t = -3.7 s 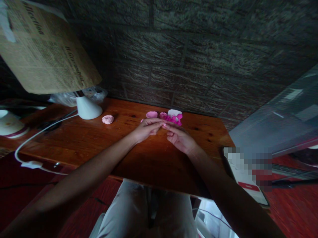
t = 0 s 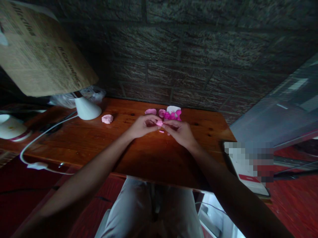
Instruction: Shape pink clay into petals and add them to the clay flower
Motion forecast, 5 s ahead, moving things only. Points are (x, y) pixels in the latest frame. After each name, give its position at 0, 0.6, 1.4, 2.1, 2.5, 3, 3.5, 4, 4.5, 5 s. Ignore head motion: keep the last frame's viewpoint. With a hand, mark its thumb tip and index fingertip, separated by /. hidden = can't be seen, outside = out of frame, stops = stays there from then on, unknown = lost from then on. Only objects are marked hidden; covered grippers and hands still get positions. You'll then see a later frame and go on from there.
small pink clay lump: (160, 123) (161, 127) (137, 120) hidden hidden (132, 120) stops
small pink clay petal: hidden hidden (169, 120) (165, 121) (168, 121) (163, 122) (163, 123) (164, 121) (170, 120) (164, 120)
left hand: (161, 128)/(161, 123) (164, 130)/(164, 127) (139, 121)/(139, 120) (144, 112)/(145, 113) (145, 113)/(146, 113) (161, 125)/(161, 119) (163, 125)/(165, 123) (161, 124)/(163, 125) (149, 110)/(150, 111) (135, 117)/(136, 119)
right hand: (162, 126)/(160, 124) (163, 128)/(162, 127) (171, 120)/(170, 118) (168, 122)/(165, 119) (167, 121)/(166, 124) (165, 124)/(164, 120) (164, 124)/(162, 122) (162, 124)/(162, 125) (171, 118)/(173, 118) (167, 121)/(165, 119)

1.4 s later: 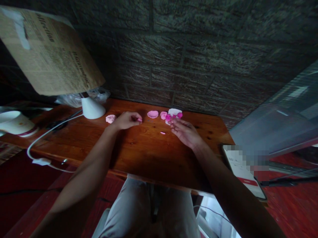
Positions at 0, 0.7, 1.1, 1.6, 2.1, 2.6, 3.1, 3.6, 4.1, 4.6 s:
small pink clay petal: (170, 122) (167, 123) (170, 123) (165, 124) (164, 124) (166, 123) (172, 123) (166, 122) (166, 126) (166, 125)
left hand: (142, 123)/(142, 122) (147, 114)/(148, 115) (148, 115)/(149, 115) (163, 127)/(163, 121) (164, 127)/(167, 125) (163, 126)/(165, 127) (152, 112)/(153, 114) (138, 119)/(139, 120) (138, 121)/(139, 121) (139, 121)/(139, 118)
right hand: (173, 122)/(172, 120) (169, 124)/(167, 121) (169, 123)/(168, 126) (167, 126)/(166, 122) (166, 126)/(164, 124) (164, 126)/(164, 127) (173, 120)/(174, 121) (169, 124)/(167, 122) (167, 127)/(167, 123) (167, 126)/(166, 125)

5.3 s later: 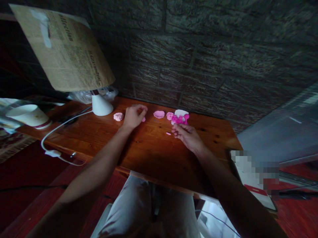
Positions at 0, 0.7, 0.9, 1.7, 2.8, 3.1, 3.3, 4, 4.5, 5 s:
right hand: (174, 125)/(172, 128) (168, 131)/(168, 131) (170, 128)/(170, 130) (171, 127)/(169, 129) (173, 126)/(172, 124) (173, 127)/(172, 123) (173, 127)/(173, 123) (172, 128)/(173, 124) (173, 127)/(173, 124) (173, 127)/(175, 122)

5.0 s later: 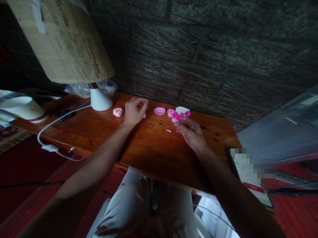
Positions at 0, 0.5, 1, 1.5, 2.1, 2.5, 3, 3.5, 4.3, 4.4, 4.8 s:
small pink clay petal: (176, 122) (173, 123) (174, 124) (173, 123) (171, 122) (172, 122) (167, 117) (167, 117) (171, 126) stops
left hand: (146, 102)/(147, 104) (146, 102)/(147, 103) (155, 108)/(155, 108) (173, 125)/(173, 125) (173, 124)/(170, 126) (174, 125)/(173, 127) (172, 120)/(168, 124) (170, 119)/(169, 122) (173, 131)/(171, 133) (173, 130)/(172, 132) (173, 126)/(171, 129)
right hand: (175, 124)/(177, 119) (173, 126)/(175, 120) (172, 125)/(176, 122) (171, 126)/(177, 124) (173, 124)/(172, 122) (171, 125)/(169, 126) stops

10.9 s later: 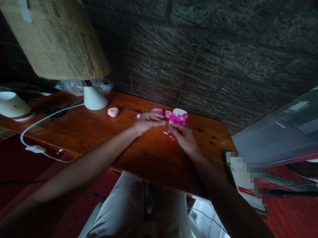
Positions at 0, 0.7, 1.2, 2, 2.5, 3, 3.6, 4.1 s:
thin pink clay strip: (165, 133) (165, 133) (165, 133) (165, 133) (167, 133) (166, 130) (170, 125) (171, 126)
small pink clay petal: (163, 123) (167, 128) (168, 128) (169, 126) (171, 127) (172, 125) stops
left hand: (166, 126)/(164, 119) (169, 131)/(169, 124) (168, 130)/(168, 124) (168, 129)/(168, 123) (170, 134)/(170, 130) (167, 131)/(170, 131) (170, 127)/(171, 124) (170, 129)/(171, 126)

